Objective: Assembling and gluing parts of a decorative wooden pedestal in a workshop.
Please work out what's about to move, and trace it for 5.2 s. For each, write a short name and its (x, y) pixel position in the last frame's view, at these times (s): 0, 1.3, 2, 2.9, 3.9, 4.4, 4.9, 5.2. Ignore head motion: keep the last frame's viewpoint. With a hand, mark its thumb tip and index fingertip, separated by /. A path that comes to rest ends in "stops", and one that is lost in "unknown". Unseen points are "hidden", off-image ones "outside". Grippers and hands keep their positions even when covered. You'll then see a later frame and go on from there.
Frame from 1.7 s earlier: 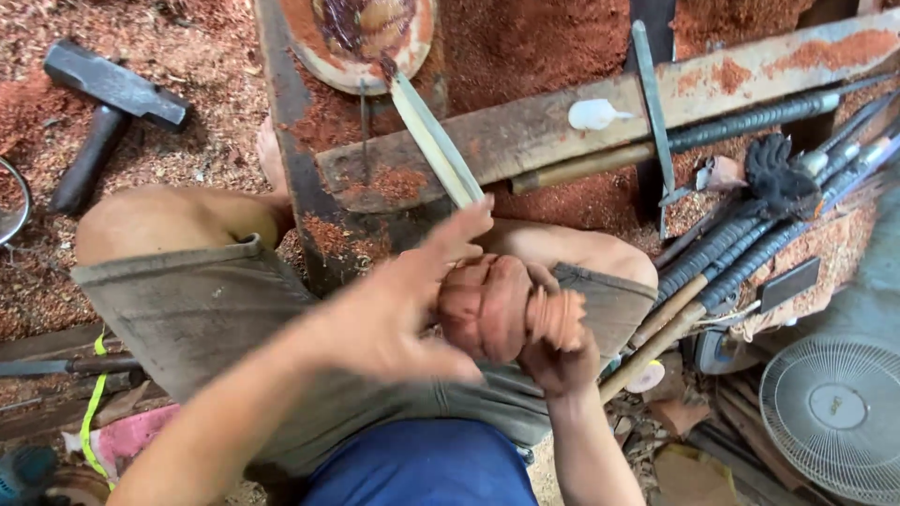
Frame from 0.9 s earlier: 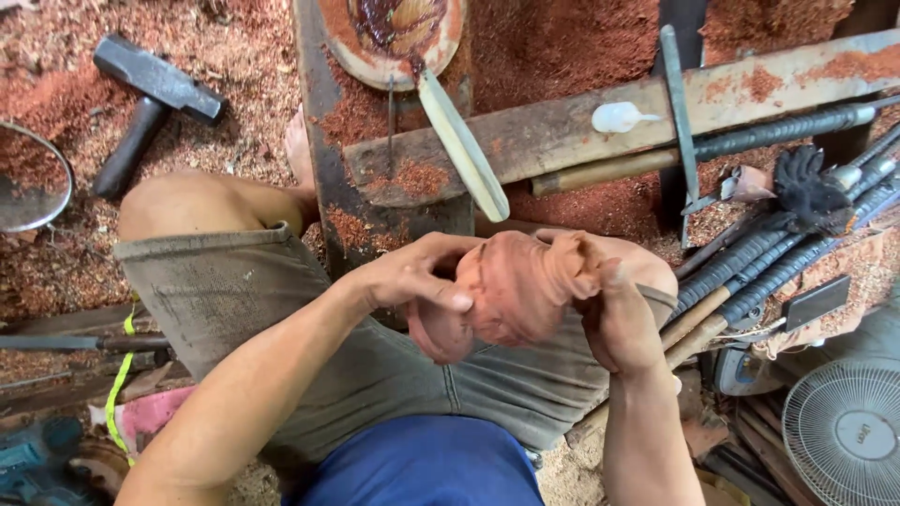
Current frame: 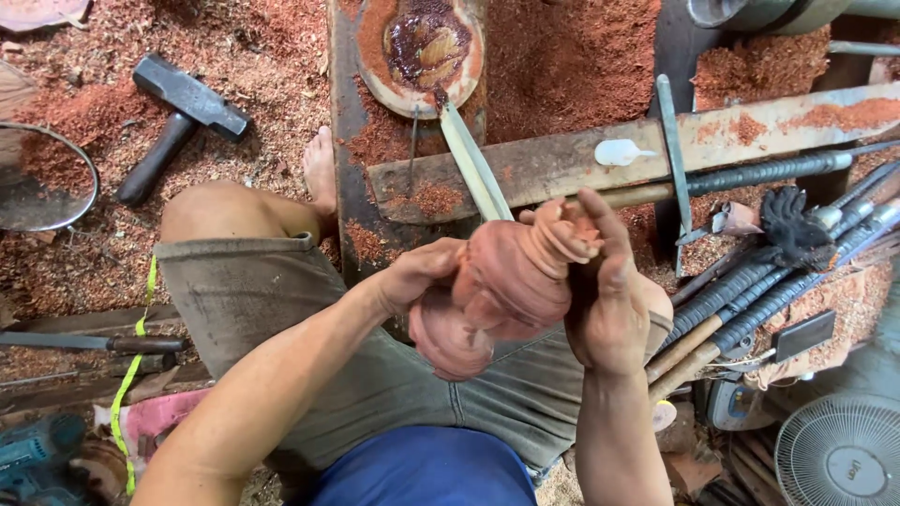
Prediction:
carved wooden pedestal body: (503, 284) (480, 269) (504, 219) (508, 262) (486, 230) (485, 250) (478, 241) (485, 219)
small crown-shaped wooden top piece: (564, 233) (527, 196) (538, 151) (539, 181) (515, 159) (538, 202) (515, 180) (524, 163)
left hand: (451, 259)/(498, 268) (424, 223)/(480, 235) (487, 248)/(459, 183) (449, 301)/(493, 213) (455, 255)/(458, 168) (462, 300)/(455, 191) (487, 300)/(465, 174) (511, 275)/(442, 170)
right hand: (623, 266)/(584, 193) (567, 212)/(543, 204) (540, 159)/(537, 142) (571, 198)/(535, 165) (530, 184)/(515, 92) (550, 252)/(526, 152) (528, 211)/(500, 150) (523, 187)/(517, 121)

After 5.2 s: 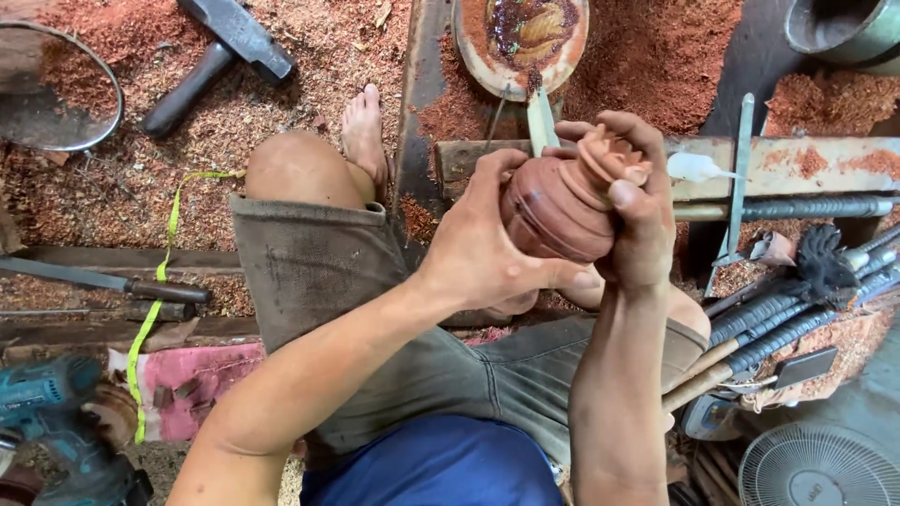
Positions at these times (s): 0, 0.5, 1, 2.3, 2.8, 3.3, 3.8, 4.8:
carved wooden pedestal body: (554, 214) (586, 276) (594, 278) (552, 250) (509, 282) (408, 324) (339, 252) (270, 245)
small crown-shaped wooden top piece: (610, 160) (657, 219) (637, 212) (587, 165) (549, 207) (417, 240) (300, 204) (200, 230)
left hand: (575, 276)/(507, 153) (550, 342)/(551, 156) (541, 357)/(551, 154) (507, 293)/(511, 122) (452, 299)/(512, 151) (325, 329)/(399, 158) (232, 352)/(219, 151) (245, 279)/(151, 155)
right hand: (615, 187)/(606, 113) (704, 255)/(643, 165) (689, 251)/(613, 163) (628, 199)/(558, 124) (568, 271)/(540, 155) (438, 384)/(477, 165) (306, 300)/(387, 155) (329, 298)/(316, 90)

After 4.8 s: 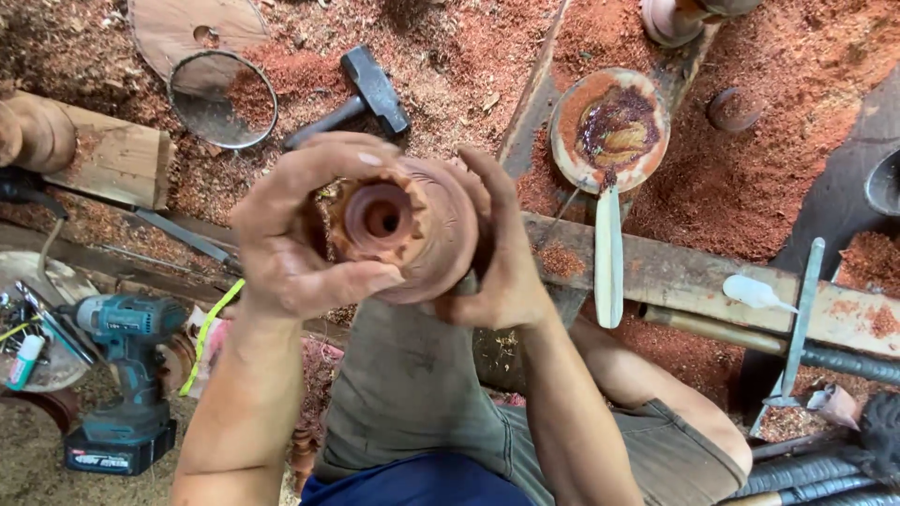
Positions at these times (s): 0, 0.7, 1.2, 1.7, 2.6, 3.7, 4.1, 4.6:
carved wooden pedestal body: (433, 242) (480, 236) (473, 240) (383, 234) (516, 320) (517, 330) stops
small crown-shaped wooden top piece: (380, 219) (463, 171) (451, 186) (305, 221) (509, 332) (526, 262) (512, 242) (515, 249)
pale glue spatula: (609, 256) (609, 256) (609, 256) (609, 256) (609, 256) (620, 252) (569, 344) (577, 343)
left hand: (393, 264)/(373, 161) (468, 223)/(445, 114) (453, 245)/(444, 168) (308, 283)/(351, 187) (527, 362)/(546, 316) (512, 282)/(538, 225) (501, 274)/(506, 201) (507, 272)/(503, 205)
right hand: (428, 306)/(475, 147) (432, 286)/(484, 156) (423, 293)/(462, 163) (371, 274)/(426, 190) (483, 367)/(553, 297) (602, 286)/(639, 261) (568, 384)/(596, 349) (568, 370)/(586, 338)

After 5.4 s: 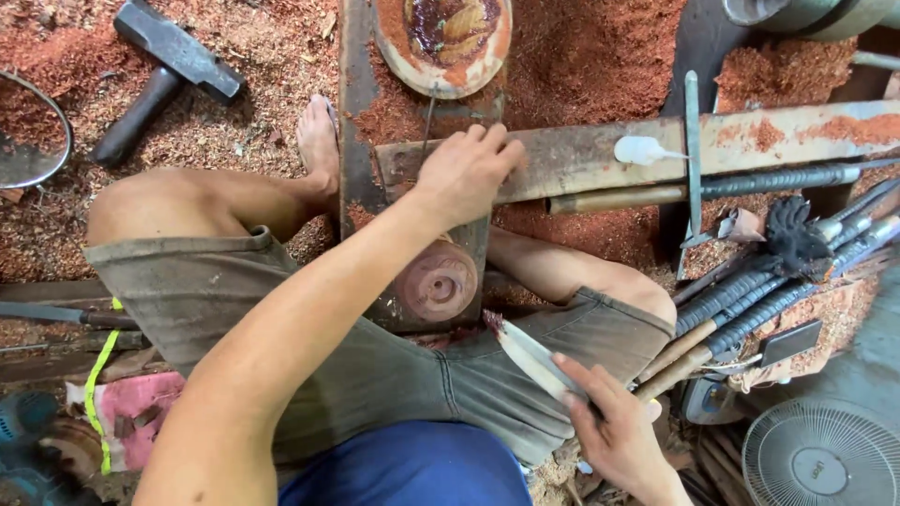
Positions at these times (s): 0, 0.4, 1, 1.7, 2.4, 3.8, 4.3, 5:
carved wooden pedestal body: (437, 282) (437, 282) (438, 282) (303, 300) (286, 269) (297, 270) (312, 242) (315, 235)
pale glue spatula: (539, 363) (496, 330) (538, 357) (501, 376) (374, 294) (403, 277) (444, 274) (395, 292)
left hand: (488, 178)/(512, 155) (381, 313)/(418, 227) (436, 329)/(445, 240) (294, 391)/(241, 295) (256, 348)/(199, 226) (254, 341)/(216, 233) (247, 326)/(254, 184) (284, 330)/(247, 189)
right hand: (571, 397)/(565, 355) (517, 368)/(513, 321) (562, 400)/(563, 347) (528, 388)/(538, 339) (435, 314)/(393, 285) (483, 290)/(435, 269) (520, 295)/(485, 251) (484, 322)/(433, 273)

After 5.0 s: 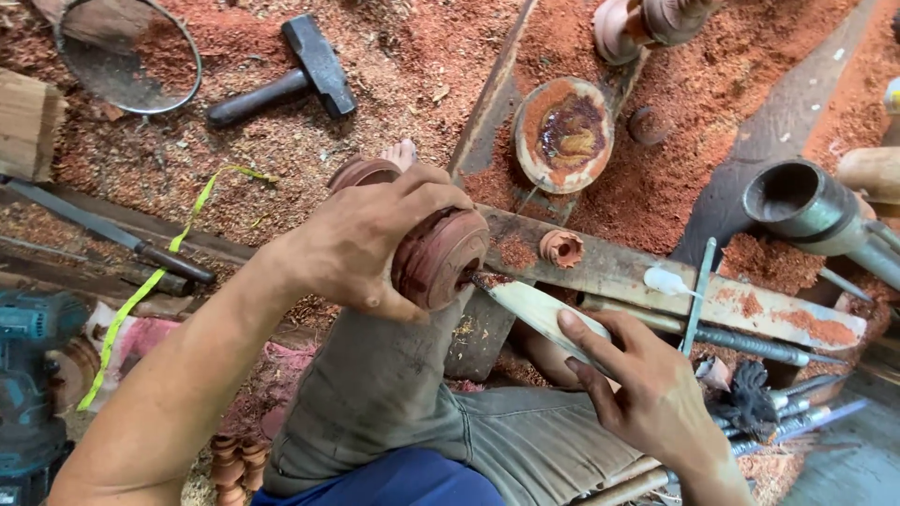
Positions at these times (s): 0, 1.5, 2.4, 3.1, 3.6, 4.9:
carved wooden pedestal body: (427, 250) (438, 232) (419, 250) (415, 252) (417, 250) (427, 250)
pale glue spatula: (548, 318) (582, 343) (482, 303) (532, 313) (547, 325) (573, 304)
left hand: (419, 320)/(465, 204) (428, 290)/(467, 182) (420, 313)/(447, 201) (410, 319)/(439, 199) (413, 321)/(450, 200) (408, 310)/(458, 200)
right hand: (579, 366)/(565, 313) (603, 371)/(588, 324) (481, 337)/(491, 303) (561, 360)/(543, 321) (574, 372)/(564, 337) (618, 353)/(593, 310)

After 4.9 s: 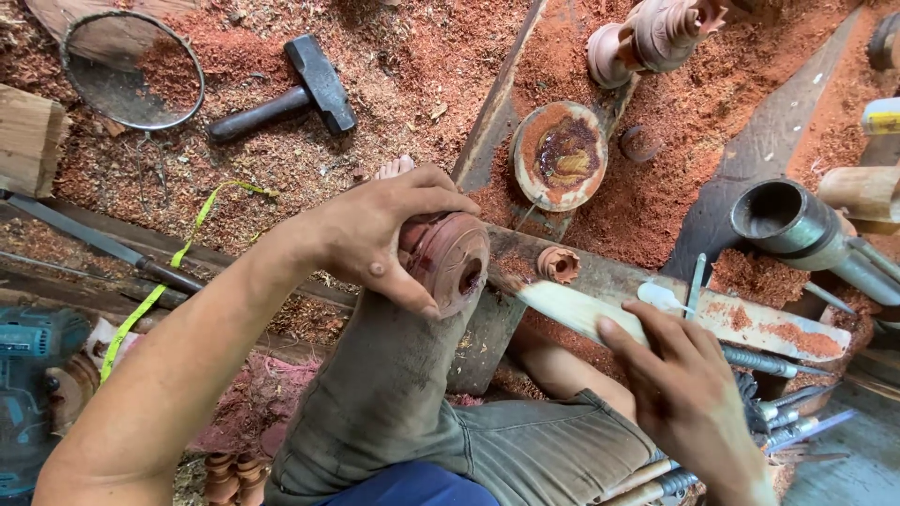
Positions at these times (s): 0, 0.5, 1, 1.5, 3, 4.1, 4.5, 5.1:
carved wooden pedestal body: (439, 259) (434, 263) (416, 265) (423, 263) (438, 269) (435, 235) (436, 259) (432, 258)
pale glue spatula: (579, 312) (541, 306) (509, 290) (530, 300) (597, 328) (632, 323) (569, 345) (506, 339)
left hand: (421, 317)/(469, 210) (405, 308)/(473, 220) (389, 307)/(463, 229) (388, 308)/(461, 225) (421, 316)/(483, 240) (446, 240)/(457, 183) (434, 337)/(468, 199) (428, 339)/(465, 198)
right hand: (624, 359)/(600, 318) (568, 316)/(550, 290) (530, 299)/(509, 276) (555, 310)/(539, 284) (654, 359)/(640, 306) (657, 374)/(655, 318) (592, 394)/(556, 357) (523, 379)/(505, 336)

